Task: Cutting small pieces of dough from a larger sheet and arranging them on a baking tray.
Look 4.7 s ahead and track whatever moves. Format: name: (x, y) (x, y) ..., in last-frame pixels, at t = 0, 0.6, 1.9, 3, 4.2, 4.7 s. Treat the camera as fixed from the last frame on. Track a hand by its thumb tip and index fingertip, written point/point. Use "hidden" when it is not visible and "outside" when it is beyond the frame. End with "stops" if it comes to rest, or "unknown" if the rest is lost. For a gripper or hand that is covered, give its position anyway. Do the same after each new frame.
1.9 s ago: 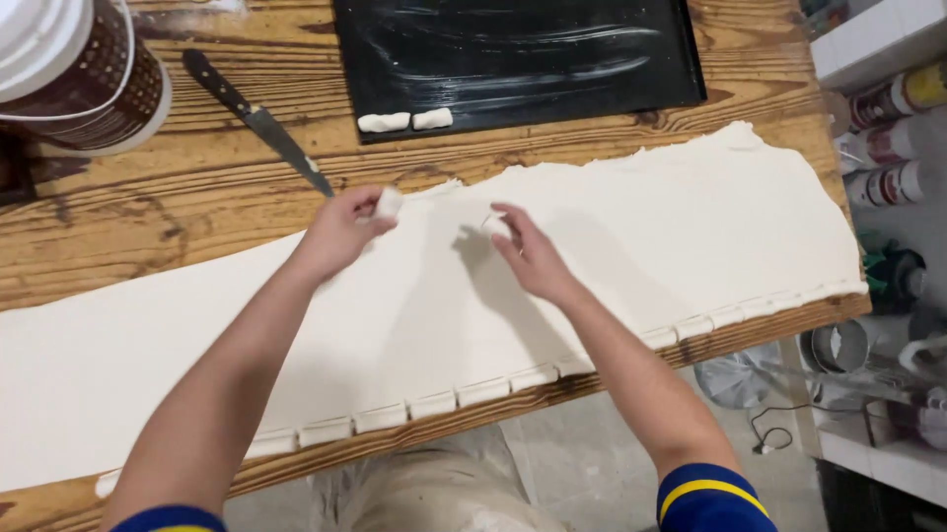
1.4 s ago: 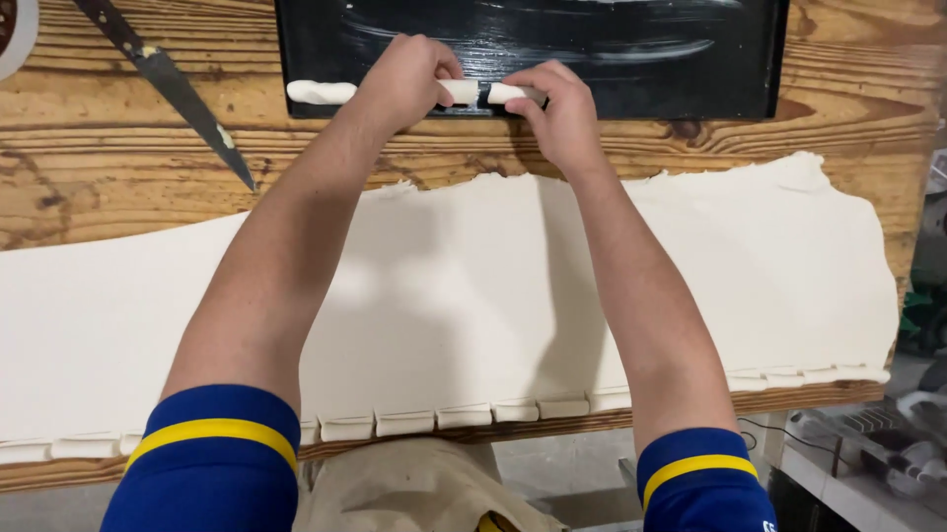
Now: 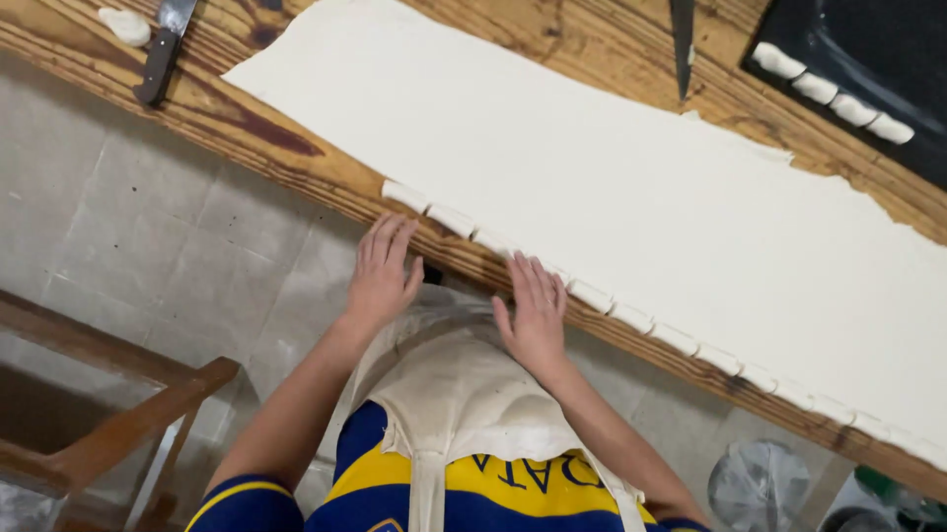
small rolled dough piece: (405, 197) hidden hidden hidden hidden (315, 185)
small rolled dough piece: (451, 220) (406, 206) hidden (425, 247) hidden (421, 242)
left hand: (421, 256)/(423, 224) (401, 205)/(406, 197) (396, 158)/(387, 108) unknown
right hand: (495, 297)/(509, 257) (414, 225)/(423, 207) (393, 198)/(402, 157) (424, 246)/(419, 226) (403, 209)/(421, 167) (415, 244)/(425, 205)

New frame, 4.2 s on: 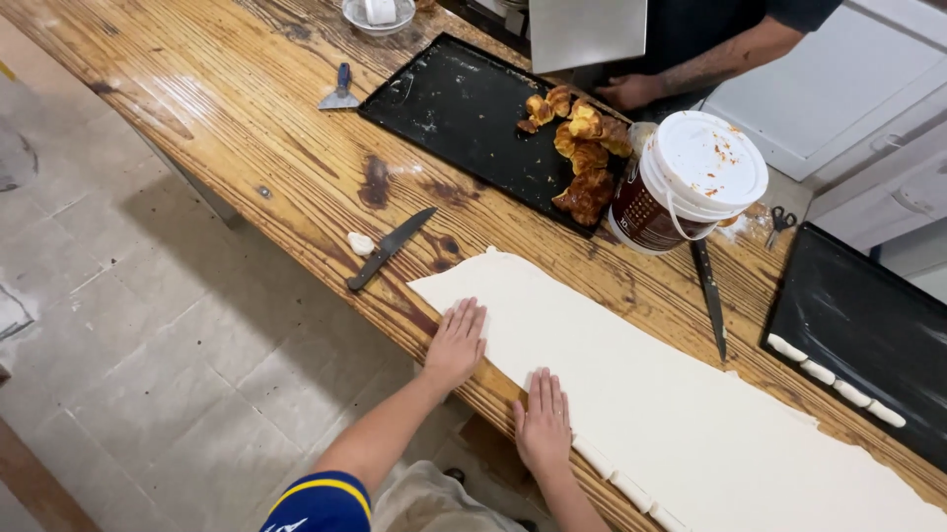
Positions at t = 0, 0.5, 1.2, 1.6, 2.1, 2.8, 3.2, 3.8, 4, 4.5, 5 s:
small rolled dough piece: hidden (456, 371) (431, 380) (540, 428) (847, 423) (910, 442) (916, 436) stops
small rolled dough piece: hidden (530, 436) (537, 464) (626, 519) outside outside outside stops
small rolled dough piece: (595, 457) (595, 457) (595, 457) (595, 457) (595, 457) (595, 457) (595, 457) (595, 457) (595, 457) (595, 457) (570, 422)
small rolled dough piece: (632, 491) (632, 491) (632, 491) (632, 491) (632, 491) (632, 491) (632, 491) (632, 491) (632, 491) (632, 491) (616, 465)
left hand: (485, 339)/(481, 307) (464, 375)/(466, 343) (435, 386)/(432, 371) (549, 425)/(553, 420) (840, 438)/(850, 413) (899, 440)/(908, 437) outside (706, 508)/(706, 512) (663, 510)/(661, 508) (548, 461)/(558, 439) (596, 462)/(609, 449)
right hand: (514, 405)/(536, 374) (520, 437)/(536, 404) (531, 470)/(536, 458) (628, 508)/(612, 484) (931, 526)/(941, 510) outside outside outside outside outside/(647, 503) (612, 479)/(622, 464)

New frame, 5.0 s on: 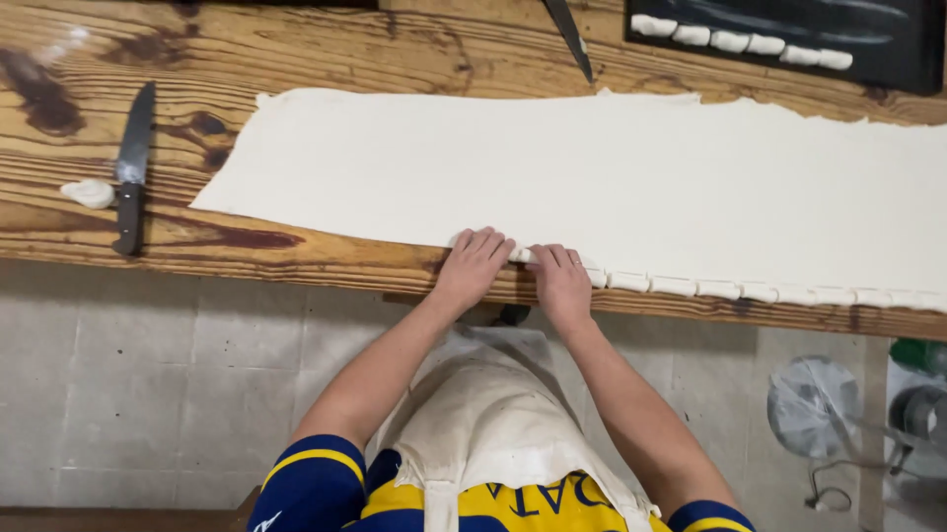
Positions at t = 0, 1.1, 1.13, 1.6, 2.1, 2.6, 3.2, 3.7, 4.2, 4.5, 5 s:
small rolled dough piece: (462, 242) hidden hidden (438, 233) (872, 65) (863, 65) stops
small rolled dough piece: (522, 256) hidden hidden (576, 298) (929, 126) (898, 71) stops
small rolled dough piece: (585, 276) (585, 276) (585, 276) (585, 276) (585, 276) (585, 276) (585, 276) (585, 276) (534, 284) (502, 289) (544, 198)
small rolled dough piece: (629, 281) (629, 281) (629, 281) (629, 281) (629, 281) (629, 281) (629, 281) (629, 281) (576, 276) (576, 297) (622, 215)
left hand: (504, 264)/(511, 245) (437, 238)/(425, 197) (434, 246)/(423, 205) (460, 235)/(457, 229) (857, 90)/(866, 60) (852, 65)/(859, 59) (797, 168)/(803, 157) (579, 318)/(594, 294) (561, 275)/(572, 263) (525, 305)/(529, 281) (539, 258)/(542, 221)
right hand: (525, 269)/(528, 251) (483, 260)/(490, 220) (487, 267)/(495, 227) (578, 302)/(561, 289) (926, 131)/(934, 111) (903, 71)/(905, 61) (879, 191)/(872, 176) (625, 315)/(633, 276) (579, 286)/(583, 270) (564, 307)/(575, 283) (566, 270)/(573, 237)

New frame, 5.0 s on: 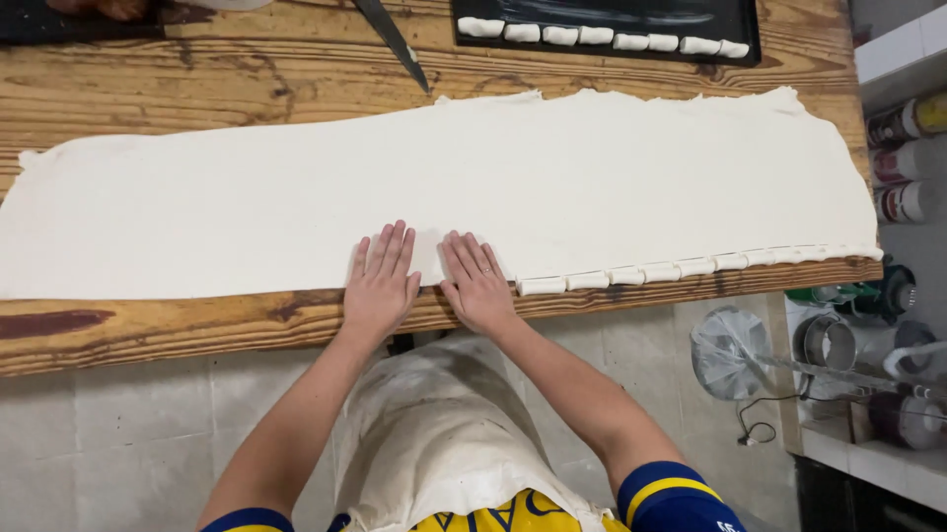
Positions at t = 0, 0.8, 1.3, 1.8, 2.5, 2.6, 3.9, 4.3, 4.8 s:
small rolled dough piece: (402, 222) (443, 63) (477, 24) outside stops
small rolled dough piece: (490, 226) (536, 87) (506, 23) hidden hidden hidden outside stops
small rolled dough piece: (542, 285) (542, 285) (542, 285) (542, 285) (492, 299) (491, 302) (476, 33) outside outside
small rolled dough piece: (587, 279) (587, 279) (587, 279) (587, 279) (569, 305) (571, 305) (576, 53) outside outside
left hand: (411, 276)/(409, 237) (453, 66)/(455, 44) (462, 15)/(478, 10) (536, 244)/(546, 220) (511, 312)/(518, 292) (515, 326)/(517, 298) (478, 53)/(477, 22) outside (519, 62)/(522, 43)
right hand: (444, 284)/(447, 247) (548, 73)/(542, 51) (517, 10)/outside (596, 251)/(590, 228) (571, 308)/(572, 290) (556, 322)/(567, 293) (580, 66)/(575, 40) outside (571, 59)/(567, 32)

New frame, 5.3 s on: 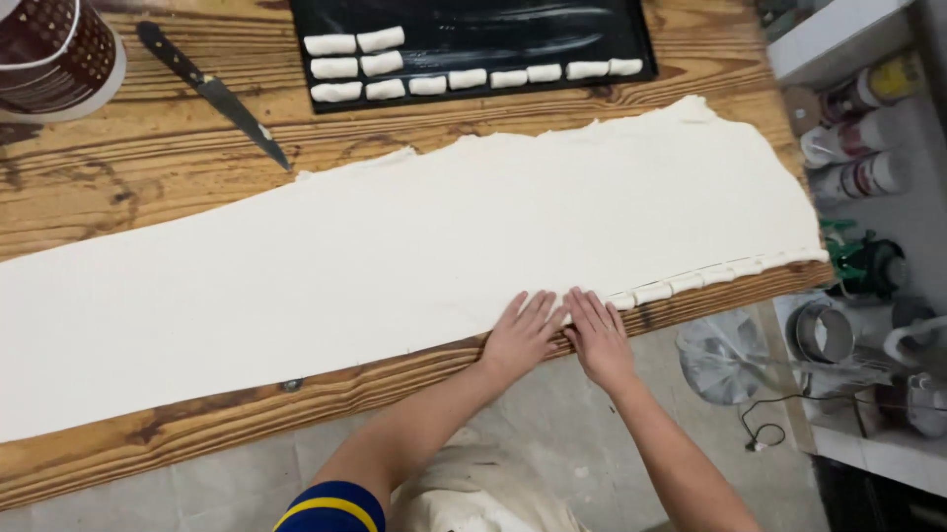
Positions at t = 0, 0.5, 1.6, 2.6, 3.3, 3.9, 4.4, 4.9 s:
small rolled dough piece: hidden hidden (409, 378) (330, 23) hidden hidden hidden hidden
small rolled dough piece: (551, 336) (532, 353) (530, 339) (357, 15) hidden hidden hidden hidden
small rolled dough piece: (653, 293) (653, 293) (653, 293) (653, 293) (653, 293) (653, 293) (653, 293) (624, 287)
left hand: (556, 342)/(565, 308) (465, 369)/(470, 351) (403, 382)/(413, 362) (323, 35)/(330, 18) unknown
right hand: (566, 331)/(568, 297) (539, 359)/(534, 340) (530, 343)/(525, 329) (365, 21)/(356, 3) unknown

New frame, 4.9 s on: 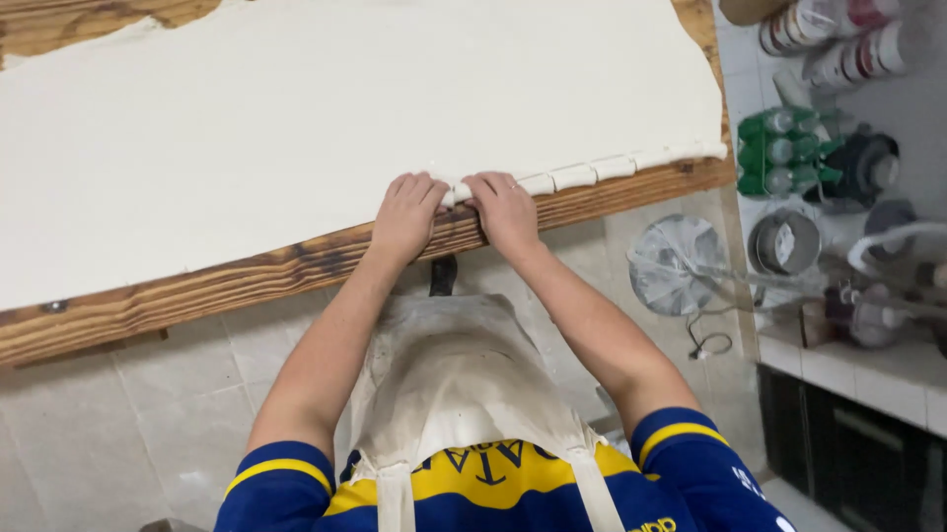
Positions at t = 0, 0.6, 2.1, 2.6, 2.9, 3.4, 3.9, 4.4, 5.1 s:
small rolled dough piece: (444, 197) (356, 265) outside outside stops
small rolled dough piece: (465, 192) (485, 229) outside outside stops
small rolled dough piece: (534, 185) (534, 185) (534, 185) (534, 185) (534, 185) (536, 162) (451, 232) (357, 177) (222, 96)
small rolled dough piece: (574, 177) (574, 177) (574, 177) (574, 177) (574, 177) (577, 159) (533, 194) (493, 135) (427, 37)
left hand: (449, 205)/(446, 186) (364, 267)/(361, 241) outside outside (266, 90)/(264, 84) (545, 195)/(544, 149) (456, 244)/(458, 214) (478, 185)/(463, 139) (225, 112)/(199, 84)
right hand: (464, 201)/(463, 181) (485, 236)/(476, 214) outside outside (339, 191)/(331, 167) (554, 186)/(562, 144) (524, 219)/(526, 181) (516, 181)/(510, 145) (424, 34)/(414, 35)

